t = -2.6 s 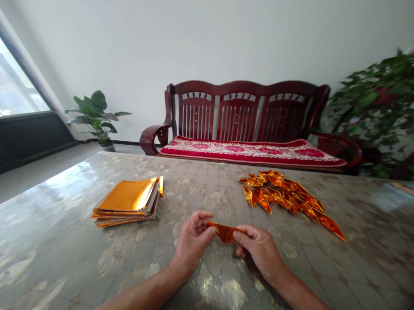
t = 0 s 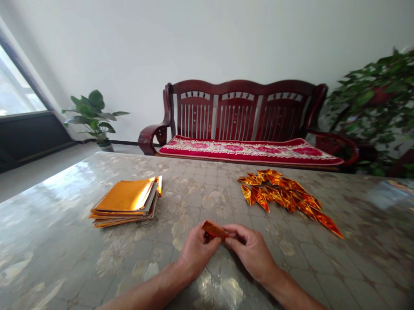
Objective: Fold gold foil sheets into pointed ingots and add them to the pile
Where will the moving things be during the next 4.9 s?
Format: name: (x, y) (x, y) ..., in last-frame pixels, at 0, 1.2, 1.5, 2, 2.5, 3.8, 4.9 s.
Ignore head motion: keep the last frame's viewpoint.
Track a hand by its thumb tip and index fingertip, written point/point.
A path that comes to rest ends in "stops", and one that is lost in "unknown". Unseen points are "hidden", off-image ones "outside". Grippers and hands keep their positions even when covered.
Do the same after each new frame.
folded gold foil piece: (215, 230) (220, 233) (221, 233) (220, 234) (221, 233) (222, 235) (221, 239)
left hand: (222, 238)/(222, 234) (217, 229)/(223, 230) (218, 231)/(225, 233) (216, 229)/(222, 228) (218, 230)/(224, 233) stops
right hand: (224, 237)/(218, 228) (228, 236)/(220, 236) (229, 236)/(219, 235) (229, 236)/(220, 235) (229, 234)/(222, 234) (222, 236)/(219, 242) (225, 236)/(219, 240)

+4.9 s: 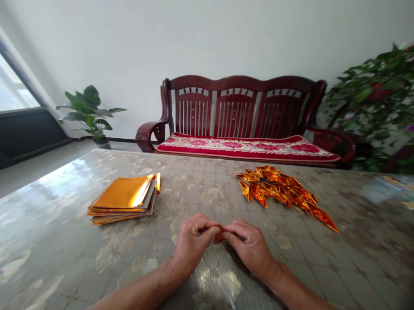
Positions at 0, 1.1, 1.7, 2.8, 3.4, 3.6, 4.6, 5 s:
folded gold foil piece: (220, 234) (220, 231) (220, 234) (221, 235) (222, 237) (223, 236) (223, 240) (222, 243)
left hand: (217, 227)/(221, 232) (215, 225)/(220, 231) (220, 222)/(219, 233) (218, 227)/(218, 235) (217, 227)/(219, 233) (218, 228)/(219, 233) (225, 228)/(219, 234) (224, 235)/(219, 236)

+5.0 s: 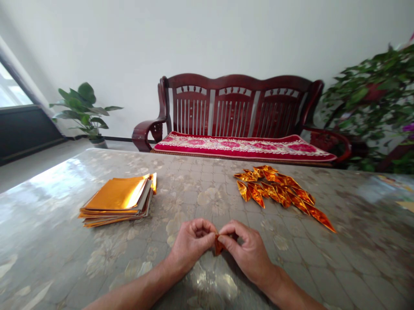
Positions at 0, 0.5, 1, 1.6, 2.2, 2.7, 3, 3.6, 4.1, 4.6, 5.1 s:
folded gold foil piece: (218, 245) (219, 247) (220, 247) (219, 244) (217, 238) (219, 240) (220, 238) (217, 235) (216, 238) (214, 236) (216, 240)
left hand: (220, 237)/(216, 238) (213, 236)/(216, 236) (216, 234)/(215, 235) (213, 233)/(219, 236) (213, 226)/(213, 231) (218, 233)/(217, 232) (216, 228)/(216, 230) (214, 224)/(210, 225) (215, 234)/(215, 226) (213, 229)/(211, 224) (214, 233)/(215, 223)
right hand: (220, 235)/(221, 241) (220, 234)/(221, 238) (221, 234)/(220, 240) (223, 232)/(222, 240) (221, 229)/(219, 238) (222, 229)/(221, 238) (223, 227)/(219, 235) (222, 227)/(221, 236) (221, 230)/(221, 240) (219, 236)/(215, 231) (220, 231)/(220, 238)

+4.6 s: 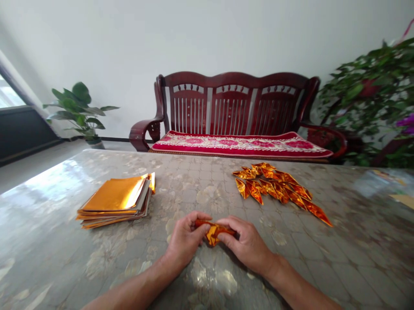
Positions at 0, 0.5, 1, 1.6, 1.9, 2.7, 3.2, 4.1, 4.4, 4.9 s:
folded gold foil piece: (213, 233) (215, 238) (217, 238) (218, 239) (218, 238) (220, 242) (220, 243) (220, 244) stops
left hand: (212, 227)/(210, 222) (213, 230)/(214, 221) (214, 226)/(211, 221) (213, 224)/(208, 220) (213, 222)/(206, 214) (217, 224)/(209, 222) (219, 227)/(211, 224) (214, 232)/(212, 229) stops
right hand: (219, 233)/(214, 228) (219, 229)/(219, 236) (219, 228)/(219, 236) (219, 229)/(219, 236) (219, 229)/(220, 236) (219, 230)/(217, 236) (219, 231)/(218, 238) (220, 231)/(220, 239) (218, 232)/(219, 242) (218, 233)/(218, 242)

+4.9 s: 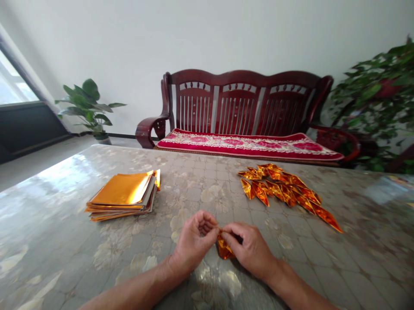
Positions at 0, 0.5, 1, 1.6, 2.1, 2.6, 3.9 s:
folded gold foil piece: (224, 247) (224, 247) (224, 247) (224, 247) (225, 247) (224, 238) (220, 229)
left hand: (220, 231)/(215, 228) (220, 230)/(217, 228) (222, 231)/(215, 226) (222, 234)/(215, 233) (222, 231)/(213, 226) (218, 225)/(208, 217) (207, 225)/(214, 230)
right hand: (223, 233)/(222, 242) (222, 232)/(223, 242) (223, 232)/(223, 243) (222, 234)/(225, 246) (221, 234)/(222, 243) (224, 229)/(223, 237) (232, 232)/(224, 232)

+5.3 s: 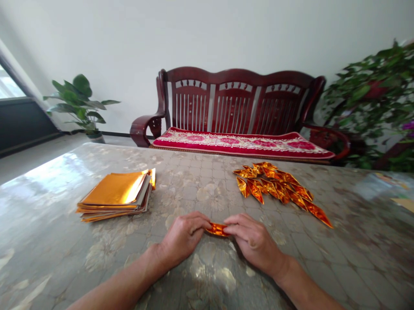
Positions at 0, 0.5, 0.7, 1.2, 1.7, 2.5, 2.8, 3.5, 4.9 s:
left hand: (203, 226)/(216, 231) (212, 231)/(217, 231) (213, 231)/(220, 233) (214, 229)/(223, 228) (213, 228)/(222, 228) (215, 229)/(223, 229) (215, 230)/(222, 233) (214, 232)/(220, 238) (213, 228)/(218, 233)
right hand: (234, 229)/(222, 233) (227, 235)/(216, 232) (224, 234)/(216, 234) (226, 231)/(216, 230) (225, 231)/(215, 230) (222, 235)/(215, 234) (222, 235)/(214, 235) (221, 236)/(214, 240) (220, 232)/(213, 235)

